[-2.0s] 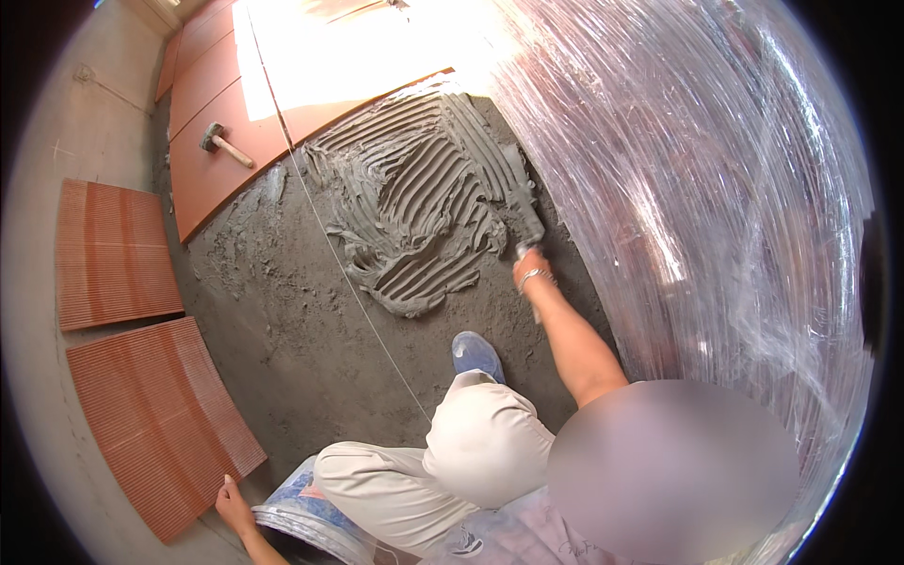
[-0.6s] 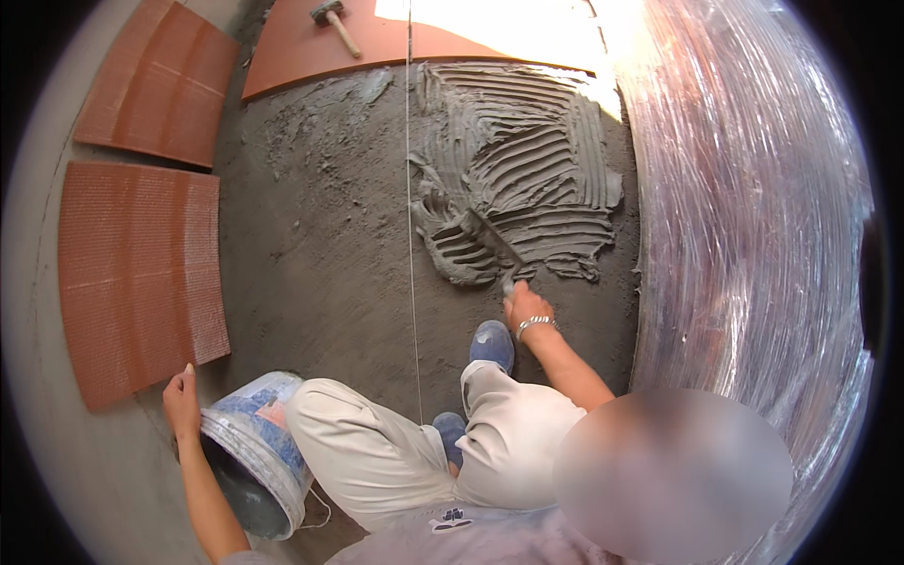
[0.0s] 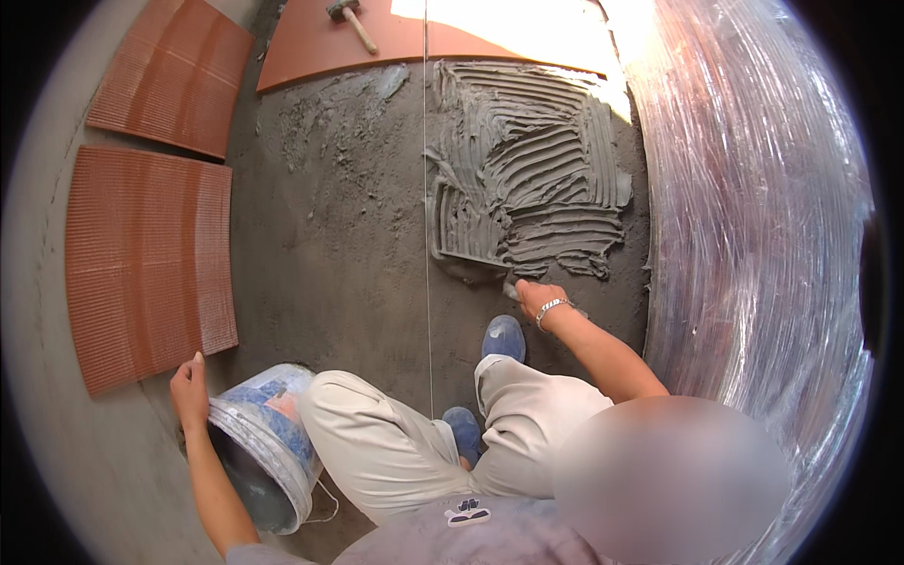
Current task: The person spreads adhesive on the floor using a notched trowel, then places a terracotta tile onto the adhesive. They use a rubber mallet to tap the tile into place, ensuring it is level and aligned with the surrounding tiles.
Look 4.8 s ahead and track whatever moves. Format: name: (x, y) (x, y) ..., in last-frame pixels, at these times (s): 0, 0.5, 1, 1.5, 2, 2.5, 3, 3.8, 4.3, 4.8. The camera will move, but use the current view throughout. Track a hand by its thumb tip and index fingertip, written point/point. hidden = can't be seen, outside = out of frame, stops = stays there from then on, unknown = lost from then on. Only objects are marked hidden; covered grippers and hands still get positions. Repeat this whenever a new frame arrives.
notched trowel with wooden handle: (506, 277) (583, 202) (514, 180) (455, 165) (486, 149) (508, 254) (529, 259) (471, 99) (479, 96) (581, 114)
right hand: (525, 293)/(526, 292) (576, 225)/(588, 226) (495, 196)/(511, 199) (450, 177)/(467, 174) (498, 172)/(505, 167) (533, 271)/(533, 267) (533, 290)/(551, 286) (467, 113)/(486, 119) (487, 134)/(483, 126) (567, 135)/(569, 133)

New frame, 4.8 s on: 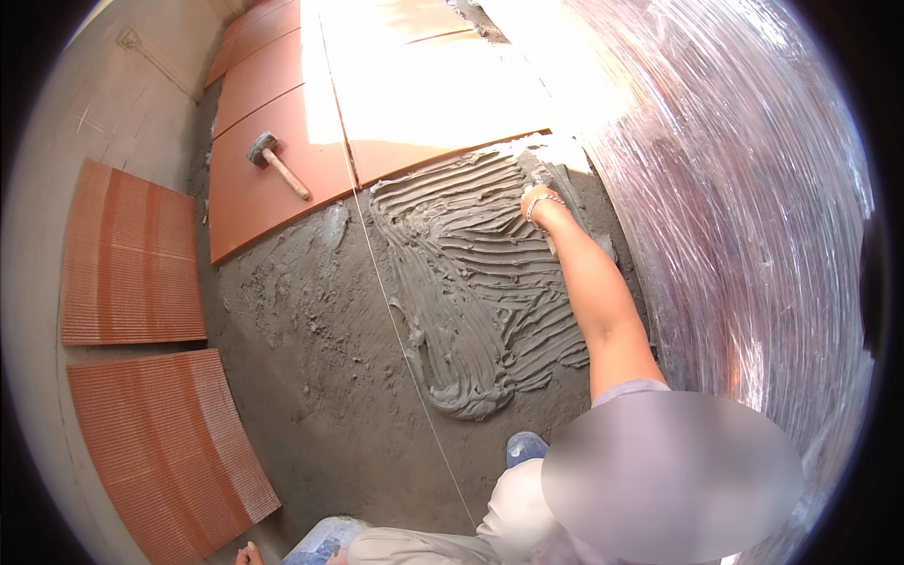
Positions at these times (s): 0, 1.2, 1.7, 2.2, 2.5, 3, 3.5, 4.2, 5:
notched trowel with wooden handle: (537, 181) (528, 240) (552, 196) (515, 186) (540, 231) (576, 327) (594, 359) (523, 389) (493, 317)
right hand: (530, 212)/(531, 205) (526, 254)/(536, 253) (538, 213)/(549, 213) (491, 183)/(488, 189) (523, 224)/(515, 229) (560, 318)/(556, 325) (575, 375)/(574, 380) (534, 419)/(540, 410) (519, 338)/(517, 333)

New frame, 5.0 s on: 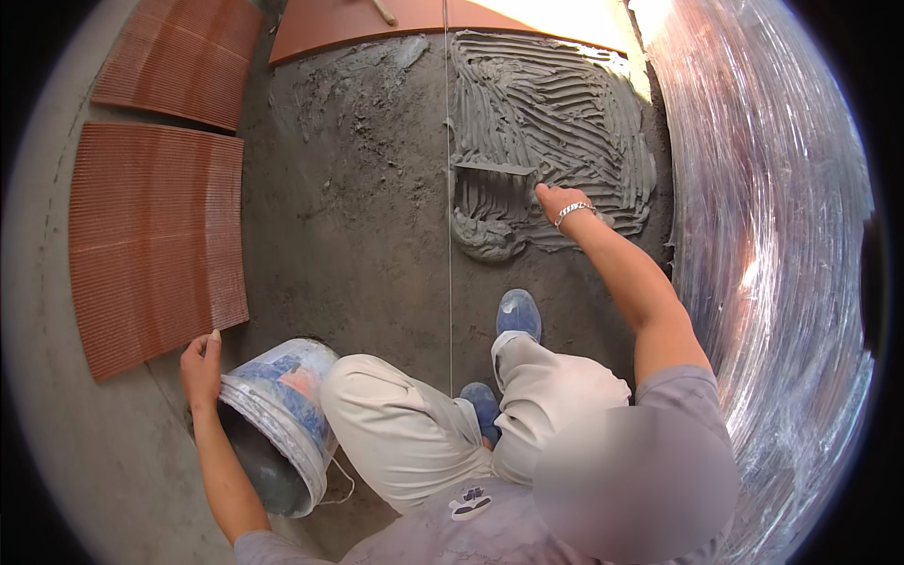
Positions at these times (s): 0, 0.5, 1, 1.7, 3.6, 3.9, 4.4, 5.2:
notched trowel with wooden handle: (528, 178) (529, 266) (527, 273) (629, 280) hidden (590, 337) stops
white and blue plastic bucket: (274, 427) (274, 427) (274, 427) (274, 427) (274, 427) (274, 427) (274, 427) (343, 405)
left hand: (215, 332)/(213, 338) (218, 333)/(212, 339) (217, 334)/(213, 338) (217, 333)/(212, 337) (229, 343)/(221, 343) (233, 340)/(223, 341) (236, 334)/(224, 332) (356, 517)/(383, 481)
right hand: (549, 200)/(548, 198) (555, 288)/(558, 276) (522, 297)/(534, 300) (612, 288)/(618, 298) (629, 360)/(633, 364) (662, 389)/(661, 390) (652, 389)/(652, 389) (610, 446)/(623, 438)

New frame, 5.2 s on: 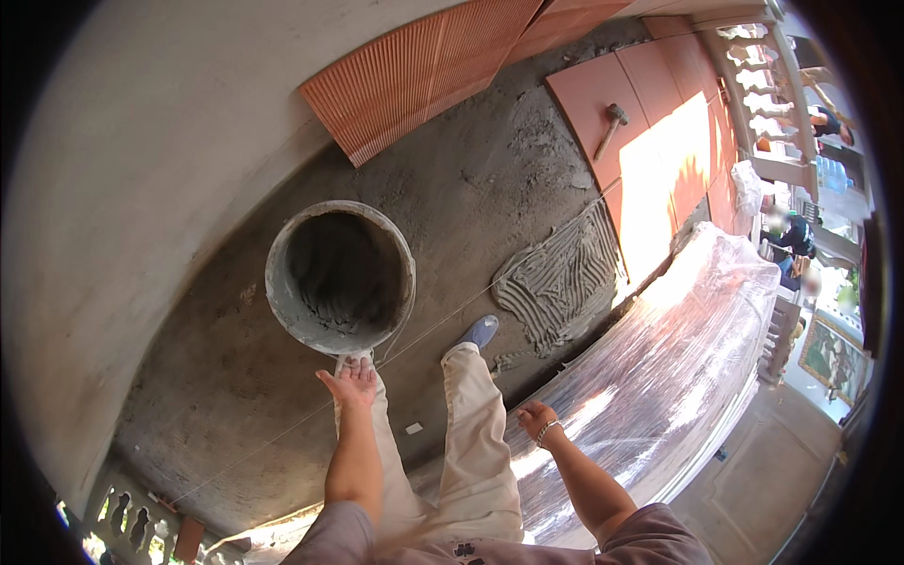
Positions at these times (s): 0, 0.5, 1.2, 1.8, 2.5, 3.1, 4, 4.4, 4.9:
white and blue plastic bucket: (340, 278) (344, 269) (258, 330) (235, 341) (254, 337) stops
square terracotta tile: (572, 21) (572, 21) (572, 21) (572, 21) (572, 21) (577, 17) (577, 74) (638, 106) (622, 240)
left hand: (315, 370)/(350, 355) (304, 323)/(327, 343) (204, 376)/(219, 395) (247, 309)/(229, 304) (577, 102)/(547, 69) (578, 21)/outside (537, 82)/(523, 85) (542, 89)/(553, 125) (631, 154)/(619, 164)
right hand: (518, 412)/(520, 414) (515, 415)/(516, 416) (559, 425)/(560, 425) (538, 428)/(535, 429) (592, 387)/(588, 390) (605, 136)/(599, 145) (618, 54)/(614, 63) (687, 109)/(677, 110) (683, 311)/(678, 302)

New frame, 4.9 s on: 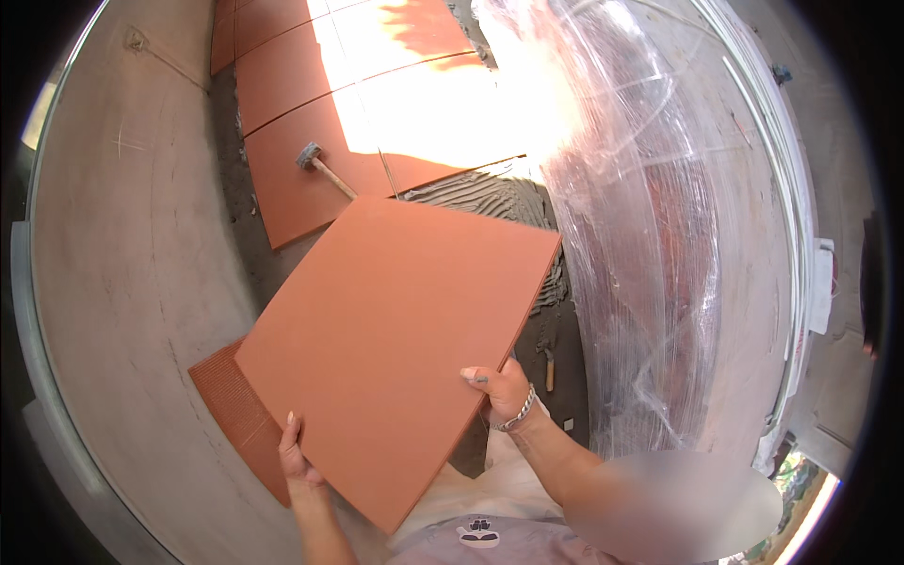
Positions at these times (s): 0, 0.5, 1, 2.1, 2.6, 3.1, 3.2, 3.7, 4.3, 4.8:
square terracotta tile: (395, 346) (426, 372) (417, 291) (489, 245) (490, 238) (486, 237) (485, 237) (486, 240) stops
left hand: (294, 415)/(308, 401) (437, 432)/(427, 416) (400, 370)/(398, 360) (433, 254)/(437, 257) (429, 246)/(432, 252) (425, 245)/(426, 252) (425, 245)/(426, 252) (424, 248)/(423, 257) (472, 263)/(458, 254) (468, 262)/(457, 250)
right hand: (467, 369)/(460, 358) (532, 372)/(507, 375) (524, 314)/(505, 318) (568, 274)/(555, 277) (568, 272)/(556, 272) (564, 273)/(552, 273) (563, 273)/(552, 273) (562, 273)/(553, 273) (555, 277)/(549, 278) (554, 281)/(563, 281)

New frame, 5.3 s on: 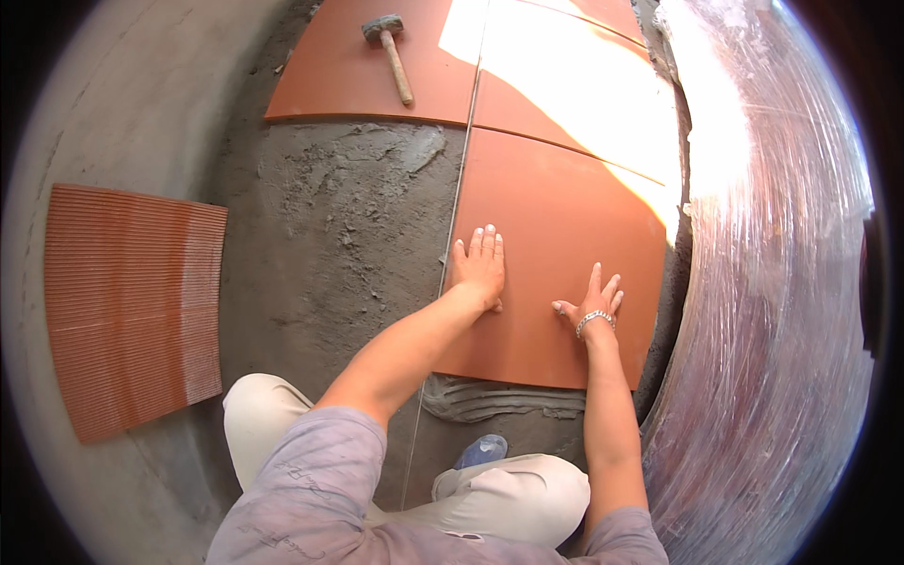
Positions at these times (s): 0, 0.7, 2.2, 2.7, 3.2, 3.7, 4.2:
rubber mallet with wooden handle: (391, 54) (390, 51) (691, 243) (662, 260) (652, 264) (663, 250) (638, 249)
left hand: (495, 308)/(497, 237) (418, 110)/(409, 83) (552, 334)/(581, 272) (551, 339)/(579, 273) (553, 338)/(581, 272) (515, 314)/(526, 241) unknown
right hand: (558, 309)/(603, 268) (548, 313)/(595, 266) (645, 294)/(644, 299) (630, 293)/(625, 304) (622, 308)/(617, 319) (635, 303)/(625, 317) (604, 295)/(600, 304)

